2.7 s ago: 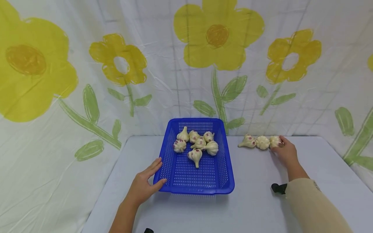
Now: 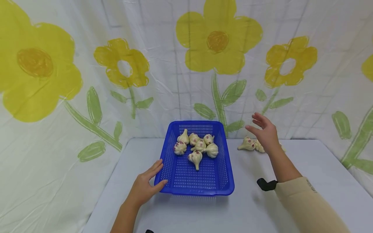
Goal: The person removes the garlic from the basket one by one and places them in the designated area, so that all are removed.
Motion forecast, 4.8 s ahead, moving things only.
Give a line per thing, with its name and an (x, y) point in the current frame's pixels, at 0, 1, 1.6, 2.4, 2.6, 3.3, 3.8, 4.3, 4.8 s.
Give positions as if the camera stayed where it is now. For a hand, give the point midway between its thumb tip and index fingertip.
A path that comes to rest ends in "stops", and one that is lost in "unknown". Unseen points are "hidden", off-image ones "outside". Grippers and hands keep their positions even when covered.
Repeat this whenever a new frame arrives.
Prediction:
white garlic bulb: (196, 158) (196, 158) (196, 158) (196, 158) (196, 158) (191, 161) (190, 160) (188, 159) (184, 152)
right hand: (249, 119) (202, 117) (189, 137) (188, 148) (189, 151) (188, 157) (188, 160) (186, 159) (181, 150)

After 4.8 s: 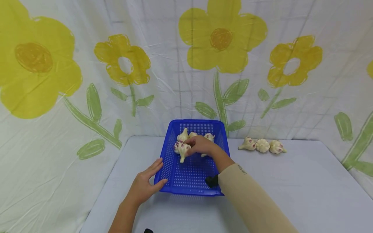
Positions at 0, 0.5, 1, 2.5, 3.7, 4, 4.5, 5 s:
white garlic bulb: (184, 151) (182, 144) (191, 136) (255, 150) (252, 155) stops
right hand: (181, 149) (181, 143) (189, 134) (255, 151) (253, 154) stops

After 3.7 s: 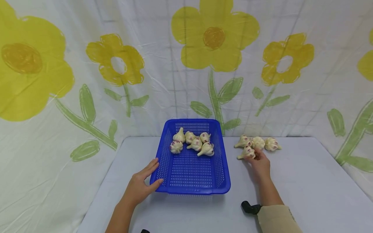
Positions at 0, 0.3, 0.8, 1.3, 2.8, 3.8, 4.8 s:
right hand: (249, 152) (249, 152) (249, 152) (249, 153) (254, 127) (208, 114) (190, 126)

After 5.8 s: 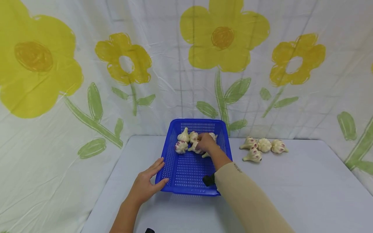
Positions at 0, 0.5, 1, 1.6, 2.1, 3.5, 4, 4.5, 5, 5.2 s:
white garlic bulb: (196, 148) (196, 148) (195, 148) (195, 148) (193, 146) (188, 138) (189, 132) (196, 130) (209, 124) (213, 121)
right hand: (194, 144) (194, 149) (193, 148) (192, 147) (190, 145) (186, 137) (188, 132) (196, 129) (208, 124) (212, 120)

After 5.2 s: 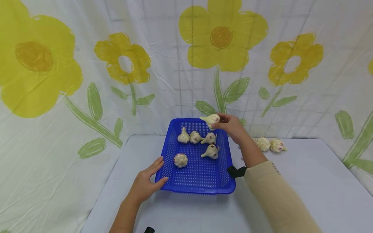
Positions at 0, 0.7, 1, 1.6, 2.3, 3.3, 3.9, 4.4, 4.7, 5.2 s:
white garlic bulb: (212, 120) (238, 122) (249, 126) (266, 143) (270, 150) (269, 156) stops
right hand: (211, 120) (238, 120) (248, 126) (265, 141) (269, 149) (268, 154) stops

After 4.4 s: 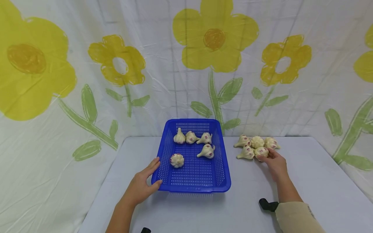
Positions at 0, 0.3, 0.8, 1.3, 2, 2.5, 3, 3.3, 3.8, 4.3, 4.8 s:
right hand: (261, 152) (260, 152) (260, 152) (264, 151) (253, 126) (217, 111) (190, 114) (185, 120) (175, 140) (173, 154) (174, 158)

